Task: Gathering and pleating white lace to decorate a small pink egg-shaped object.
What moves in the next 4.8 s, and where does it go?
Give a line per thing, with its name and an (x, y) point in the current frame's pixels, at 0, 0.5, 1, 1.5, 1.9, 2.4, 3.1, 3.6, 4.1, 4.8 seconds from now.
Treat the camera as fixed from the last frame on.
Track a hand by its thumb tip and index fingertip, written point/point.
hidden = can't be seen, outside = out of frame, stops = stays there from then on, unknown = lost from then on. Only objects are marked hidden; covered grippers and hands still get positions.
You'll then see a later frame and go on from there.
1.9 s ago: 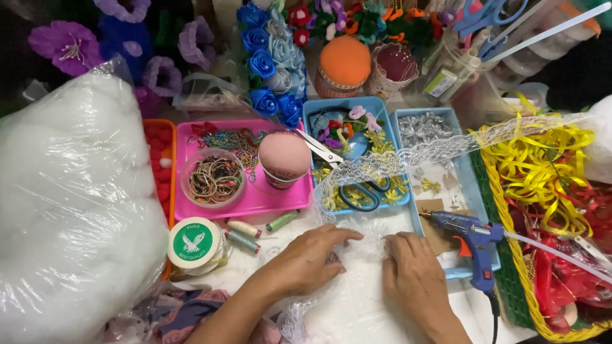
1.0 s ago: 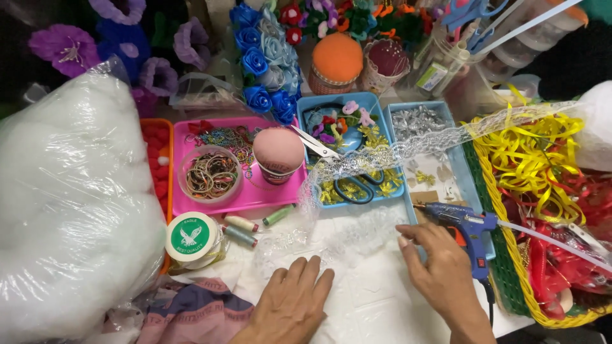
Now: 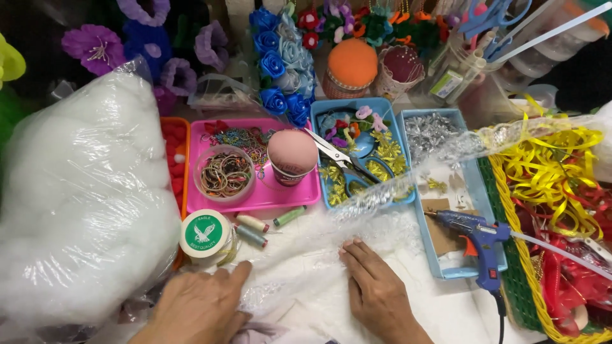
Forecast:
white lace strip: (335, 229) (361, 215) (425, 176) (360, 125) (349, 109) (328, 104) (324, 93) (316, 95) (342, 233) (329, 253)
large roll of white lace: (603, 143) (603, 143) (603, 143) (603, 143) (603, 143) outside outside (597, 146) stops
left hand: (239, 315)/(238, 279) (354, 234)/(345, 209) (437, 176)/(417, 183) (337, 121)/(338, 121) (335, 103)/(322, 109) (306, 93)/(292, 106) (302, 83)/(294, 97) (298, 83)/(284, 92) (359, 257)/(332, 224) (326, 273)/(323, 262)
right hand: (354, 269)/(341, 251) (351, 271)/(343, 251) (354, 273)/(345, 252) (365, 271)/(358, 251) outside (611, 173)/outside (584, 172)/(605, 177) unknown

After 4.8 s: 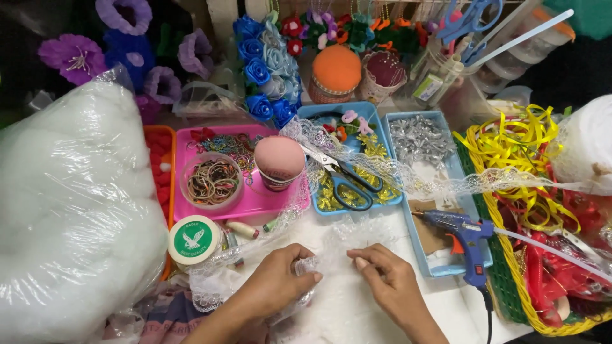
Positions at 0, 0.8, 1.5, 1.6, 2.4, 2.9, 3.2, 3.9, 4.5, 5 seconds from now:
white lace strip: (320, 256) (327, 245) (316, 248) (318, 247) (320, 249) (327, 241) (331, 246) (333, 244) (318, 254) (314, 254)
sewing needle with thread: hidden hidden hidden hidden hidden (340, 269) (340, 282) hidden hidden hidden
left hand: (318, 276)/(315, 266) (296, 279)/(304, 241) (299, 269)/(299, 246) (299, 269)/(304, 225) (308, 261)/(316, 254) (313, 257)/(328, 242) (322, 250)/(330, 242) (321, 253)/(328, 247) (314, 267)/(330, 234) (317, 265)/(321, 224)
right hand: (360, 261)/(348, 255) (381, 247)/(373, 232) (338, 253)/(335, 239) (342, 254)/(335, 237) (338, 268)/(338, 273) (337, 288)/(332, 287) (336, 301)/(330, 300) (379, 253)/(370, 236) (336, 258)/(334, 247) (323, 268)/(327, 253)

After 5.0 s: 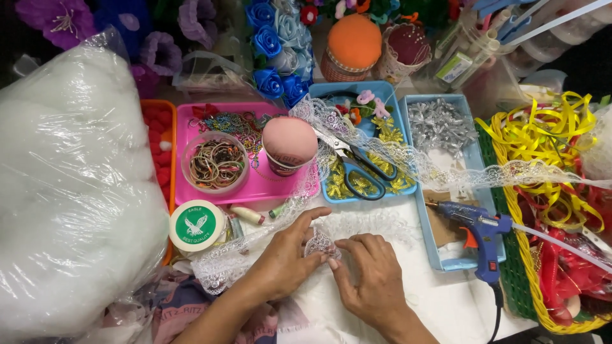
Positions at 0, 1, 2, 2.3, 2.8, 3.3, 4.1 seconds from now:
white lace strip: (323, 245) (325, 240) (327, 235) (332, 233) (340, 232) stops
left hand: (326, 255)/(331, 213) (323, 243)/(316, 207) (319, 248)/(311, 227) (311, 253)/(318, 248) (315, 250)/(341, 232) (319, 248)/(336, 232) (329, 249)/(339, 235)
right hand: (332, 260)/(337, 244) (342, 257)/(338, 253) (359, 249)/(351, 238) (370, 248)/(356, 231) (376, 267)/(374, 251) (367, 258)/(372, 260) (371, 254)/(365, 255)

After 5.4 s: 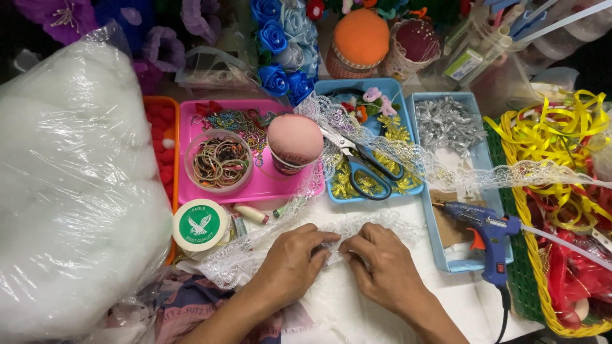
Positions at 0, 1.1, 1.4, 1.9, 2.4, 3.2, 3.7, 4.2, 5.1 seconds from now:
sewing needle with thread: (338, 250) (339, 258) (338, 257) (336, 257) (340, 258) (345, 257) (349, 253) stops
left hand: (325, 254)/(339, 236) (330, 258)/(345, 234) (327, 256)/(338, 230) (328, 257)/(338, 225) (331, 257)/(337, 224) (339, 261)/(341, 229) (338, 262)/(341, 229) (339, 266)/(344, 233) (342, 262)/(347, 233)
right hand: (352, 254)/(344, 251) (346, 257)/(341, 259) (345, 258)/(340, 259) (344, 257)/(342, 258) (347, 258)/(344, 259) (348, 258)/(352, 252) (355, 255)/(356, 249) stops

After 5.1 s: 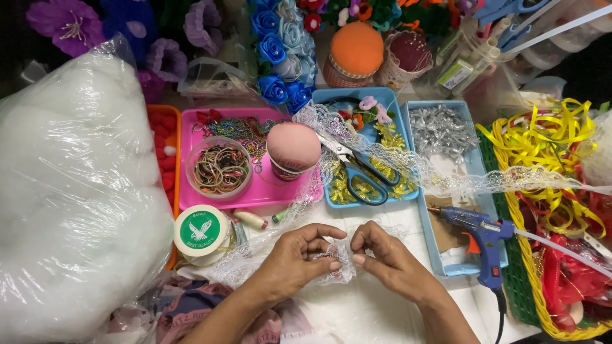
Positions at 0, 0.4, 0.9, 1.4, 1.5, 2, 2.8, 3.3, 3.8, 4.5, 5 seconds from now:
white lace strip: (338, 260) (339, 259) (339, 258) (338, 258) (336, 255) (331, 249) (333, 246) (332, 244) (336, 245) (338, 238) (336, 236)
sewing needle with thread: (349, 254) (348, 254) (349, 253) (347, 256) (346, 254) (337, 257) hidden hidden hidden hidden hidden
left hand: (340, 266)/(345, 237) (340, 266)/(346, 237) (339, 266)/(346, 237) (340, 265)/(346, 236) (340, 261)/(342, 233) (336, 255)/(336, 228) (333, 251)/(333, 229) (327, 246)/(331, 226) (326, 249)/(332, 228) (327, 254)/(337, 223) (325, 261)/(328, 223)
right hand: (354, 255)/(358, 252) (355, 254)/(355, 249) (355, 254)/(357, 250) (351, 257)/(354, 255) (351, 254)/(354, 255) (342, 270)/(334, 257) unknown

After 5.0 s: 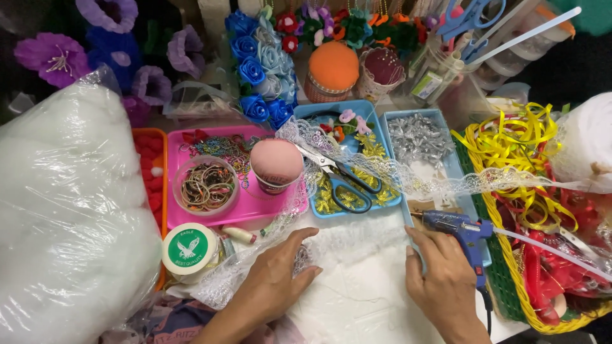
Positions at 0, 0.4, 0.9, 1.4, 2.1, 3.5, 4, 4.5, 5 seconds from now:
white lace strip: (325, 246) (322, 244) (316, 243) (305, 248) (327, 256) (343, 278) (341, 275) stops
pink egg-shaped pincushion in paper cup: (276, 165) (276, 165) (276, 165) (276, 165) (376, 172) (338, 243) stops
left hand: (316, 271)/(316, 233) (306, 263)/(310, 231) (298, 263)/(304, 229) (300, 265)/(302, 226) (325, 266)/(325, 257) (311, 297)/(315, 283) (306, 290)/(308, 268) (298, 288)/(303, 254) (298, 284)/(302, 251)
right hand: (414, 247)/(408, 226) (369, 258)/(362, 242) (374, 286)/(366, 271) (330, 220)/(323, 176) (372, 192)/(380, 124) (382, 268)/(372, 262) (379, 282)/(360, 257) (385, 272)/(373, 277) (393, 267)/(380, 268)

